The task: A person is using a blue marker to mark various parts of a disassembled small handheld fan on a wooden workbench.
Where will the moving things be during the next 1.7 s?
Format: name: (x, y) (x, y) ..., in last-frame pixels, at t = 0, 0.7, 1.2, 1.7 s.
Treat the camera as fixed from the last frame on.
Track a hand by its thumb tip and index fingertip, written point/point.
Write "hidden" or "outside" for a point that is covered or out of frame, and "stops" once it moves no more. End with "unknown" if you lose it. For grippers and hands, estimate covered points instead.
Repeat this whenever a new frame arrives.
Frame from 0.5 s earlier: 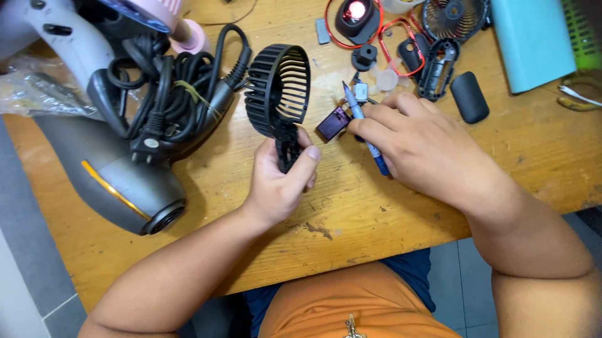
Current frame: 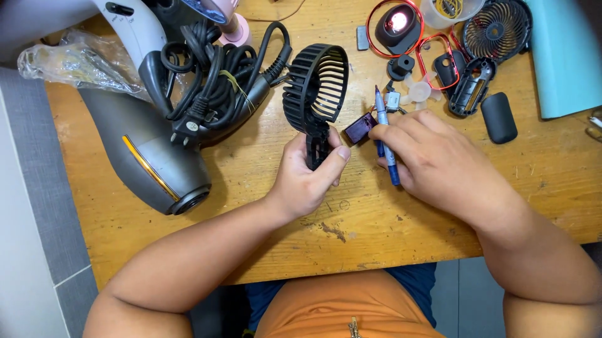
black fan housing with grille and handle: (315, 99) (317, 103) (299, 104) (314, 115)
blue marker pen: (387, 136) (385, 151) (466, 123) (422, 137)
blue marker cap: (380, 148) (369, 149) (360, 144) (362, 154)
left hand: (346, 148)/(340, 155) (362, 164)/(344, 152) (353, 155)/(334, 147) (360, 162)/(342, 159)
right hand: (393, 153)/(374, 134) (358, 176)/(372, 153) (442, 130)/(422, 119) (395, 150)/(381, 140)

